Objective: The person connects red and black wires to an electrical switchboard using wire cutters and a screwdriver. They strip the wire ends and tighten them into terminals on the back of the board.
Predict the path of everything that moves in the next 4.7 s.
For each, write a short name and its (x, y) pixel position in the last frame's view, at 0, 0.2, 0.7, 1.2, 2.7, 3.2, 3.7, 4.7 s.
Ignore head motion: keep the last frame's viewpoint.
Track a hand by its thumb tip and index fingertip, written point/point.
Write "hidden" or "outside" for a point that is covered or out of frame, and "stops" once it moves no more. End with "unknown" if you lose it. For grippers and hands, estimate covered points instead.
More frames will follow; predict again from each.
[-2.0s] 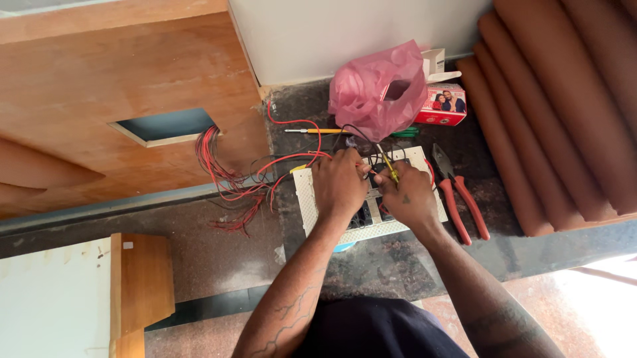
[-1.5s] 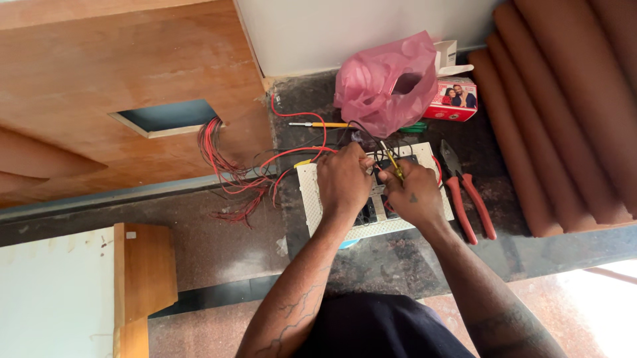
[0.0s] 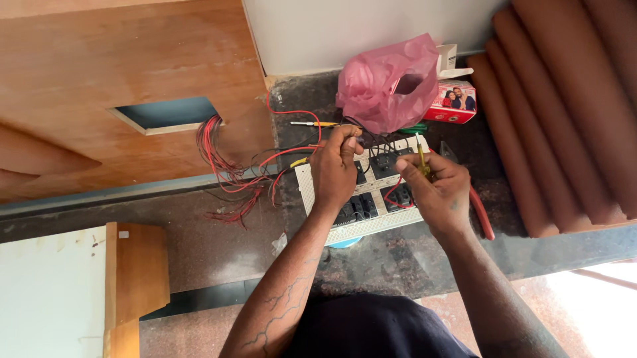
yellow-handled screwdriver: (422, 159) (414, 154) (389, 132) (394, 139) (448, 145) (482, 143) (403, 172) (403, 179)
left hand: (353, 135)/(357, 131) (356, 137)/(362, 134) (362, 144)/(361, 142) (365, 152)/(362, 148) (355, 138)/(353, 139) (356, 140)/(353, 139) (354, 142)/(345, 124) (227, 192)/(232, 194)
right hand: (399, 165)/(399, 165) (396, 163)/(395, 164) (374, 140)/(376, 151) (373, 144)/(373, 143) (419, 163)/(430, 148) (454, 160)/(465, 154) (382, 185)/(383, 173) (385, 183)/(387, 189)

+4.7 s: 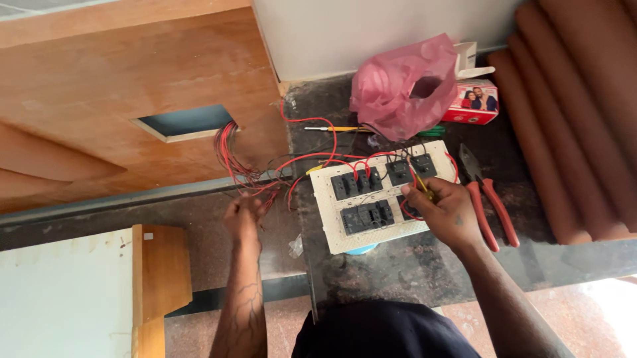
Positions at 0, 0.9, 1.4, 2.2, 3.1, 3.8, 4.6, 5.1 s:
yellow-handled screwdriver: (424, 186) (399, 160) (244, 203) hidden hidden (216, 220) (348, 140) (407, 146)
bundle of red and black wires: (245, 181) (227, 188) (246, 182) (226, 158) (238, 156) (211, 196) (274, 217) (357, 168)
left hand: (246, 196)/(251, 198) (199, 193)/(213, 183) (245, 189)/(262, 201) (188, 149)/(229, 139) (189, 125)/(210, 126) (235, 251)/(260, 259) (157, 258)/(166, 275) (288, 218)/(315, 234)
right hand: (406, 190)/(408, 196) (384, 185)/(397, 164) (244, 228)/(249, 235) (234, 232)/(261, 198) (247, 214)/(252, 217) (203, 239)/(229, 242) (328, 98)/(317, 108) (450, 78)/(446, 96)

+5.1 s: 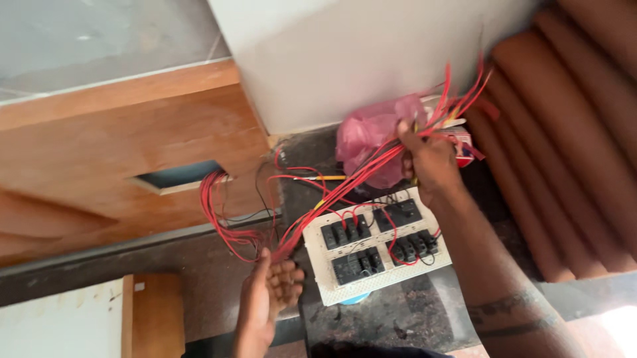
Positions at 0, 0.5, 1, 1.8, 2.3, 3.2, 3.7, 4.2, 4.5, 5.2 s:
yellow-handled screwdriver: (353, 188) (402, 188) (444, 189) (460, 144) (439, 175) (392, 285) (400, 286) stops
red-handled pliers: (460, 235) (460, 235) (460, 235) (460, 235) (460, 235) (460, 235) (457, 217) (465, 223) (444, 246) (412, 233)
bundle of red and black wires: (323, 204) (334, 187) (331, 184) (328, 123) (327, 161) (317, 179) stops
single red wire: hidden hidden hidden hidden hidden (403, 205) (410, 213) (402, 209) (395, 200) (382, 197)
left hand: (265, 252)/(292, 267) (359, 184)/(349, 168) (361, 178)/(354, 167) (345, 112)/(346, 99) (366, 150)/(373, 128) (392, 216)/(384, 208) (396, 224)/(400, 214) (389, 218)/(394, 211) (385, 209)/(388, 201) (384, 211)/(383, 207)
right hand: (401, 122)/(400, 137) (398, 153)/(396, 166) (423, 211)/(428, 216) (427, 150)/(430, 147) (413, 192)/(419, 189) (391, 299)/(378, 294) (452, 243)/(464, 230) (465, 237)/(460, 242) (431, 250)/(418, 252) (410, 253)/(425, 255)

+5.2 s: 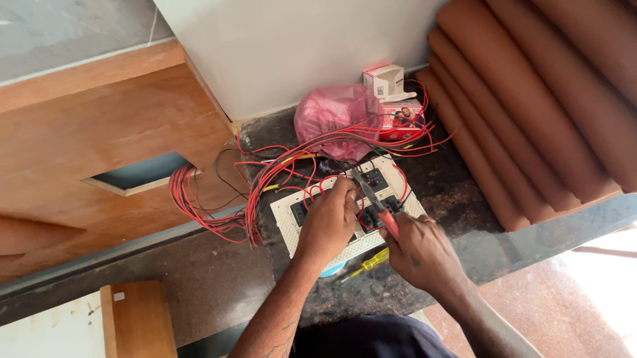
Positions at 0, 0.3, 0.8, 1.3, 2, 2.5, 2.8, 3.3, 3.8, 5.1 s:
red-handled pliers: (381, 211) (383, 209) (386, 214) (398, 226) (436, 184) (425, 195) stops
single red wire: (350, 179) (354, 183) (352, 194) (363, 200) (353, 188) (350, 181) (374, 195) (378, 204) (376, 202) (374, 208)
left hand: (353, 193)/(353, 189) (361, 194)/(360, 195) (371, 204)/(348, 212) (359, 190)/(341, 212) (343, 180)/(347, 179) (341, 181)/(347, 170) (369, 192)/(374, 187) (373, 202)/(377, 207) (376, 205)/(375, 206) (368, 205)/(374, 204)
right hand: (385, 232)/(400, 232) (384, 231)/(393, 225) (390, 232)/(403, 237) (387, 222)/(379, 243) (428, 206)/(457, 187) (352, 194)/(352, 189) (387, 209)/(382, 206) (388, 207)/(384, 196) (385, 204)/(386, 197) (379, 218)/(377, 216)

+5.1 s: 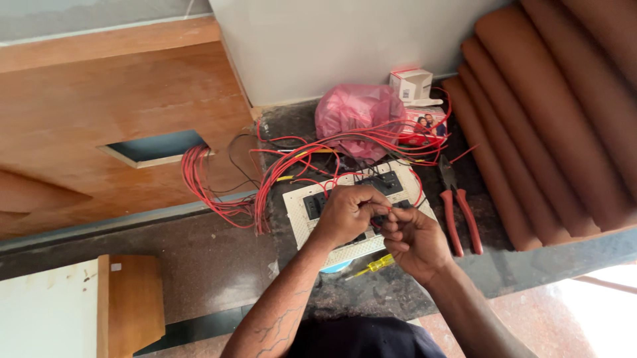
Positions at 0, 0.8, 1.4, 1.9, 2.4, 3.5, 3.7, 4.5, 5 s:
yellow-handled screwdriver: (375, 266) (375, 266) (375, 266) (375, 266) (375, 266) (375, 266) (375, 266) (388, 264) (386, 221)
single red wire: (386, 208) (385, 205) (384, 200) (384, 198) (383, 192) (381, 186) (381, 188) (369, 192) (373, 184)
left hand: (381, 204)/(387, 204) (387, 207)/(385, 203) (385, 205)/(385, 200) (383, 202)/(383, 200) (380, 193)/(381, 191) (384, 192)/(380, 188) (382, 195)/(379, 194) (375, 205)/(375, 182) (365, 198)/(371, 188)
right hand: (389, 219)/(387, 217) (394, 209)/(391, 219) (395, 202)/(397, 218) (390, 208)/(396, 197) (383, 223)/(393, 196) (328, 246)/(334, 238) (324, 289)/(309, 274) (386, 271)/(379, 257) (380, 225)/(385, 215)

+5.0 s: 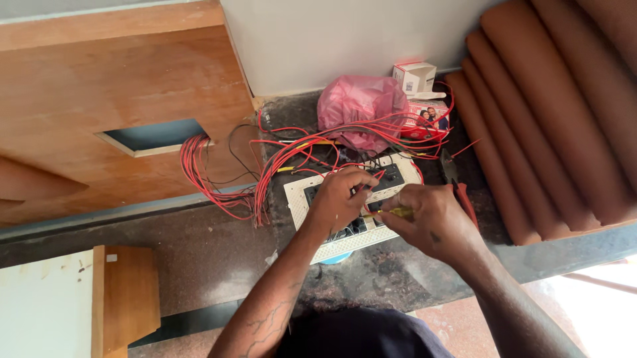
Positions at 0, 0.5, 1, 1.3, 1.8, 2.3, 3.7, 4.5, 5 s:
yellow-handled screwdriver: (392, 212) (359, 206) (363, 203) (366, 208) (362, 207) hidden hidden hidden hidden
single red wire: (376, 178) (357, 168) (373, 174) (373, 172) stops
right hand: (383, 219)/(389, 209) (358, 215)/(360, 207) (373, 210)/(384, 207) (368, 215)/(378, 207) (368, 212)/(378, 206) (368, 210)/(383, 204) (368, 207)/(354, 198) (371, 210)/(377, 204) (371, 210)/(381, 202)

